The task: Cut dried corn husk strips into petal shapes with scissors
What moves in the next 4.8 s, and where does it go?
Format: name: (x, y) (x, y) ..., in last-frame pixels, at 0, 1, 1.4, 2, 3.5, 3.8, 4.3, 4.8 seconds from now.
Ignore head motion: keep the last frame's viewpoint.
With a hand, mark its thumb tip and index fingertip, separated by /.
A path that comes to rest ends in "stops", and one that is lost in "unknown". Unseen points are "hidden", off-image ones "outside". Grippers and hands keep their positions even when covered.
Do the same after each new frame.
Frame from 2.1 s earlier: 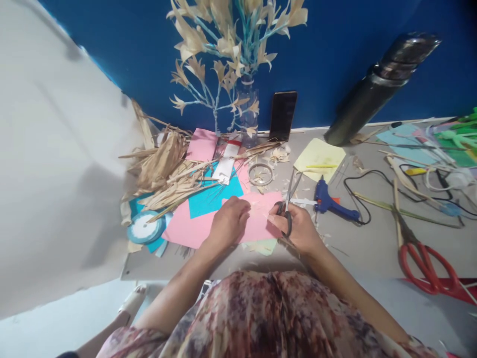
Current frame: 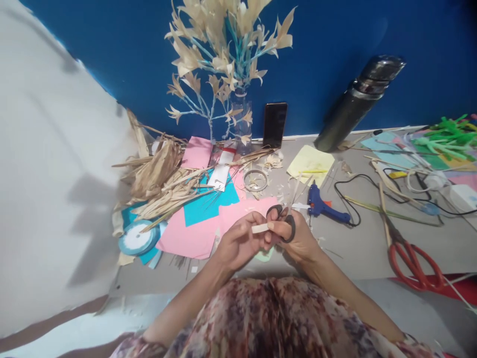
black-handled scissors: (285, 212) (285, 210) (285, 212) (286, 213) (300, 205) (292, 210) (265, 224) (261, 227)
small pale corn husk piece: (260, 228) (262, 225) (261, 227) (265, 227) (253, 219) (258, 218) (251, 215) (251, 206)
left hand: (253, 226)/(259, 229) (254, 231)/(253, 234) (257, 231)/(254, 235) (264, 228)/(261, 233) (255, 221)/(251, 229) (266, 224)/(260, 224) (253, 212)/(248, 217) (252, 213)/(249, 219)
right hand: (266, 226)/(272, 224) (267, 222)/(272, 223) (268, 224)/(272, 224) (268, 227)/(268, 222) (282, 222)/(282, 219) (267, 224)/(273, 220) (262, 236)/(257, 241) (261, 241)/(261, 256)

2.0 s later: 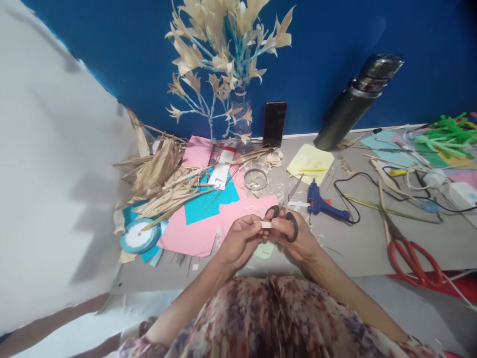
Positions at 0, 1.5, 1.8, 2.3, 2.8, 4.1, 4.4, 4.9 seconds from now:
black-handled scissors: (285, 210) (299, 202) (291, 207) (265, 222) (261, 224) stops
small pale corn husk piece: (265, 225) (252, 216) (258, 216) (251, 212) (251, 204) stops
left hand: (264, 226)/(261, 230) (254, 218)/(251, 226) (265, 221)/(260, 222) (253, 210)/(248, 214) (252, 211)/(249, 216) (256, 214)/(252, 219) stops
right hand: (268, 224)/(268, 220) (281, 219)/(281, 216) (266, 221)/(272, 218) (262, 233)/(257, 239) (261, 238)/(261, 253) (259, 243)/(266, 256) stops

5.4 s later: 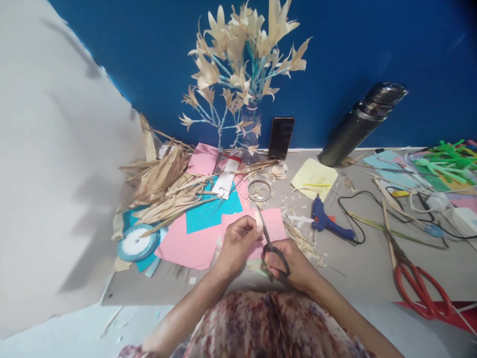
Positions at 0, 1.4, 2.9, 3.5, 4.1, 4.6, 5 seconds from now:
black-handled scissors: (268, 240) (275, 248) (274, 266) (274, 265) (273, 263) stops
small pale corn husk piece: (259, 219) (258, 236) (252, 243) (252, 243) stops
left hand: (264, 228)/(257, 235) (256, 241)/(252, 241) (249, 244)/(244, 242) (249, 243)/(244, 242) (251, 241)/(244, 241) (248, 235)/(243, 238) (249, 235)/(244, 236)
right hand: (263, 257)/(274, 275) (284, 265)/(279, 281) (277, 296)/(285, 300) (277, 295)/(288, 301) (276, 292)/(288, 300) (276, 290)/(289, 297) (276, 287)/(290, 295)

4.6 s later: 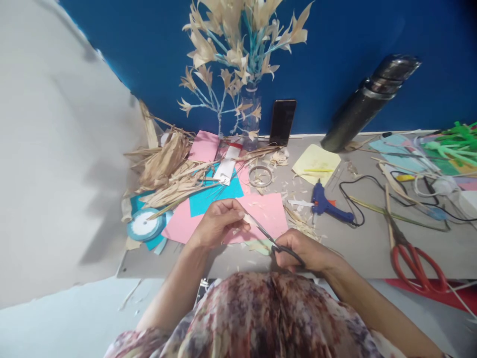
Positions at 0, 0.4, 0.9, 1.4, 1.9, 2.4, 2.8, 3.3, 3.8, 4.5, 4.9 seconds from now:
black-handled scissors: (271, 240) (273, 240) (274, 238) (270, 227) (288, 207) (296, 199) (289, 202) (274, 220) (270, 236) stops
small pale corn husk piece: (247, 219) (248, 219) (248, 218) (250, 210) (264, 215) (263, 217) (266, 224) (255, 205) (243, 216) stops
left hand: (246, 215)/(242, 218) (248, 214)/(243, 216) (247, 214)/(241, 216) (246, 211)/(241, 214) (258, 216)/(252, 222) (258, 220)/(256, 222) (262, 224)/(259, 228) (251, 211)/(245, 215) (238, 214)/(237, 214) (241, 214)/(238, 215) (243, 214)/(239, 215)
right hand: (274, 264)/(286, 270) (273, 262)/(287, 269) (272, 257)/(284, 266) (269, 246)/(269, 254) (266, 220)/(269, 212) (280, 213)/(280, 208) (271, 219)/(272, 217) (272, 234)/(266, 239) (274, 262)/(275, 268) (269, 259)/(277, 267) (273, 260)/(279, 267)

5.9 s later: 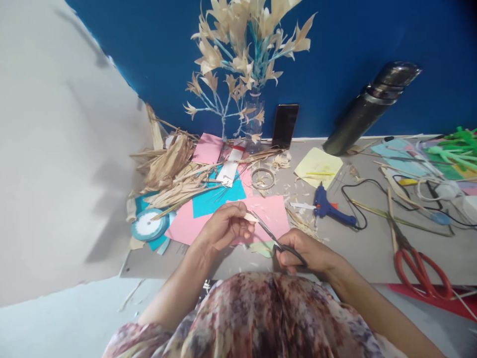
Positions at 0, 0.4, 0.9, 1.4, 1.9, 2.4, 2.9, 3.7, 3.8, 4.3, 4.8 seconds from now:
black-handled scissors: (276, 240) (276, 240) (275, 241) (274, 242) (282, 222) (289, 215) (284, 216) (286, 211) (286, 214) (259, 233) (260, 233)
small pale corn husk piece: (251, 218) (251, 218) (251, 219) (250, 219) (254, 218) (262, 227) (262, 231) (257, 213) (258, 214) (248, 211) (247, 213)
left hand: (247, 216)/(242, 217) (248, 216)/(243, 217) (249, 216)/(242, 218) (247, 217)/(242, 217) (250, 217)/(246, 220) (261, 227)/(258, 228) (263, 228)/(260, 233) (258, 217)/(255, 222) (257, 216)/(255, 221) (249, 216)/(244, 220) (250, 218)/(245, 222)
right hand: (276, 263)/(285, 270) (276, 263)/(287, 271) (279, 265)/(285, 272) (276, 265)/(286, 272) (271, 241)/(271, 241) (265, 229)/(269, 225) (260, 231)/(267, 226) (265, 219)/(270, 217) (265, 219)/(269, 220) (261, 243)/(258, 261) (254, 245)/(267, 263)

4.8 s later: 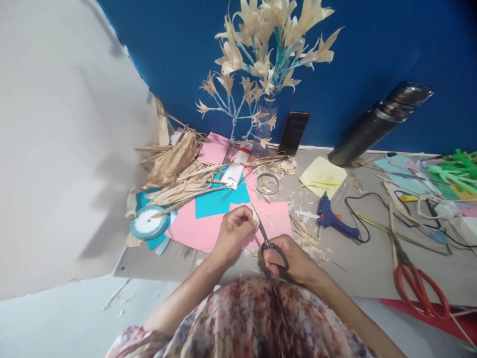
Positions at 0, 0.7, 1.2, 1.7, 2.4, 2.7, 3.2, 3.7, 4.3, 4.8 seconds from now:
black-handled scissors: (266, 240) (269, 242) (271, 242) (270, 252) (269, 252) (269, 252) (283, 223) (291, 202) (287, 201) (272, 201)
small pale corn husk piece: (255, 218) (261, 218) (262, 219) (255, 230) (247, 225) (248, 223) (252, 217) (265, 204) (264, 206) (253, 192)
left hand: (258, 223)/(252, 228) (263, 225)/(259, 229) (263, 229)/(258, 231) (256, 230)/(246, 227) (255, 229)/(245, 221) (254, 226)/(245, 217) (259, 219)/(250, 211) (269, 207)/(266, 208) (267, 208)/(262, 212) (253, 190)/(249, 197)
right hand: (261, 252)/(272, 272) (273, 253)/(270, 274) (273, 252)/(276, 274) (267, 273)/(276, 286) (268, 275)/(276, 286) (268, 275)/(279, 286) (268, 240)/(270, 240) (269, 208)/(273, 207) (270, 206)/(272, 208) (269, 208)/(265, 223)

